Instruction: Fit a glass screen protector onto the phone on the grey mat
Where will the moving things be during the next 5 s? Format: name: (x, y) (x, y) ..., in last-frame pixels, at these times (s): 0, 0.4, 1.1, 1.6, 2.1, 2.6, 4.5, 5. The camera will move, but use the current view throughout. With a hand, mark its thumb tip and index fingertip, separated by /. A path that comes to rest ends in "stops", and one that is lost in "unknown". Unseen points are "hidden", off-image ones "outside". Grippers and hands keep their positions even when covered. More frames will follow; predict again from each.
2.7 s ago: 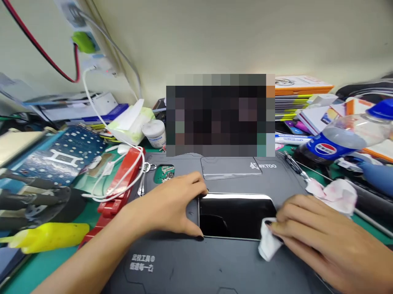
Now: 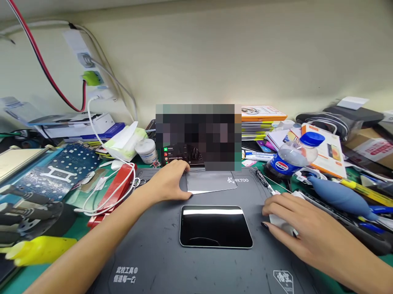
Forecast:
small white cleaning wipe: (279, 221) (275, 227) (275, 227) (278, 227) (281, 226) (284, 225) (127, 251) (129, 243)
clear glass screen protector: (212, 180) (213, 192) (214, 222) (215, 221) (212, 225) (210, 226) hidden hidden
left hand: (190, 191)/(188, 175) (182, 205)/(180, 185) (179, 235)/(175, 211) (181, 237)/(180, 207) (192, 236)/(194, 198) (186, 233)/(188, 186) unknown
right hand: (267, 218)/(266, 216) (258, 220)/(252, 198) (246, 233)/(232, 213) (250, 238)/(232, 218) unknown

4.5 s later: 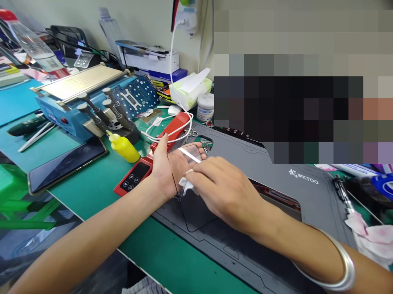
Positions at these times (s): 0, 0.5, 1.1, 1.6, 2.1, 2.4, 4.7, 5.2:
small white cleaning wipe: (186, 184) (192, 177) (185, 184) (184, 190) (183, 195) (201, 161) (184, 184) (198, 159)
clear glass screen protector: hidden hidden (191, 181) (179, 165) (175, 159) (176, 158) hidden hidden
right hand: (197, 174)/(192, 183) (200, 173)/(198, 183) (193, 189)/(191, 201) (188, 208)/(189, 225) (197, 196)/(192, 209) (213, 154)/(208, 160) (191, 189)/(181, 193) (205, 162)/(199, 168)

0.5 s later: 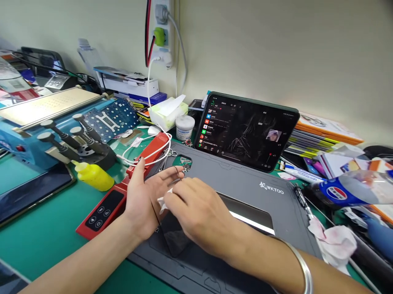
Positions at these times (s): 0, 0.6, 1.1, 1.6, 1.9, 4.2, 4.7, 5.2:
small white cleaning wipe: (163, 203) (157, 212) (155, 218) (154, 225) (172, 185) (152, 214) (169, 184) (166, 188)
clear glass screen protector: hidden (167, 205) (154, 189) (150, 182) (152, 181) hidden hidden (141, 172)
right hand: (173, 197)/(172, 208) (166, 215)/(165, 228) (162, 238)/(163, 258) (170, 224)/(165, 239) (185, 176)/(180, 183) (163, 216)/(152, 223) (178, 185)/(172, 191) (177, 188)/(170, 196)

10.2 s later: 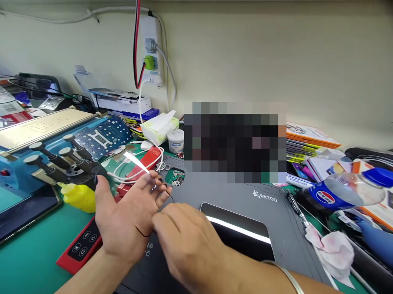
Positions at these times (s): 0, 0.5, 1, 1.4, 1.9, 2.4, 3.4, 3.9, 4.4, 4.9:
small white cleaning wipe: hidden (154, 227) (172, 206) (313, 228) (316, 221) stops
clear glass screen protector: hidden hidden (136, 195) (149, 209) (238, 239) (237, 231) (236, 235) (235, 237) stops
right hand: (163, 223)/(159, 238) (161, 227)/(157, 242) (180, 203)/(176, 213) (331, 245)/(313, 216) (273, 274)/(268, 226) (279, 253)/(263, 235) (270, 256)/(256, 241) (275, 266)/(256, 243) (275, 266)/(256, 243) (277, 273)/(256, 243)

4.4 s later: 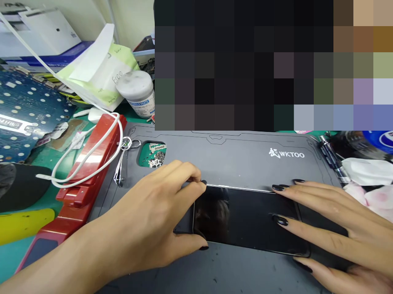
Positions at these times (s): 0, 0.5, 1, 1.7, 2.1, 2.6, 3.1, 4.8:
left hand: (197, 228)/(201, 200) (200, 229)/(200, 201) (199, 231)/(201, 199) (194, 236)/(201, 201) (197, 229)/(202, 192) (197, 223)/(195, 204) (195, 223)/(192, 206) (200, 228)/(200, 201)

